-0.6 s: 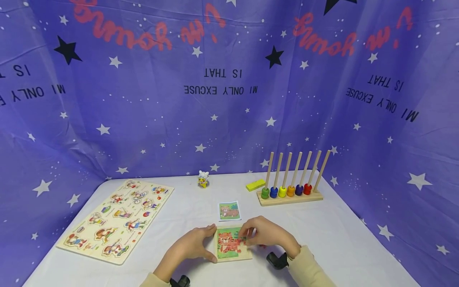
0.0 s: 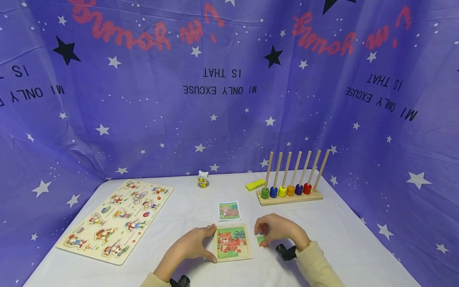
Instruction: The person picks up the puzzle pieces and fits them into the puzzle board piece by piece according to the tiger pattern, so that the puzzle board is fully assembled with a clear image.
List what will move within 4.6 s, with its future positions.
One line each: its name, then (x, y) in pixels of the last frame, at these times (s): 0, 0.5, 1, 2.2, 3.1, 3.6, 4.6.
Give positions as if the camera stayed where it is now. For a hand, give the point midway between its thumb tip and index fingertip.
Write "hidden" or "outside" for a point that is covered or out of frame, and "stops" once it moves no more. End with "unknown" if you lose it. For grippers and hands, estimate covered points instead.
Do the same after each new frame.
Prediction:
green and orange tiger puzzle piece: (261, 240) (262, 240) (263, 239) (257, 233) (248, 237) (241, 245) hidden
right hand: (258, 241) (260, 243) (262, 238) (254, 234) (246, 241) (239, 249) unknown

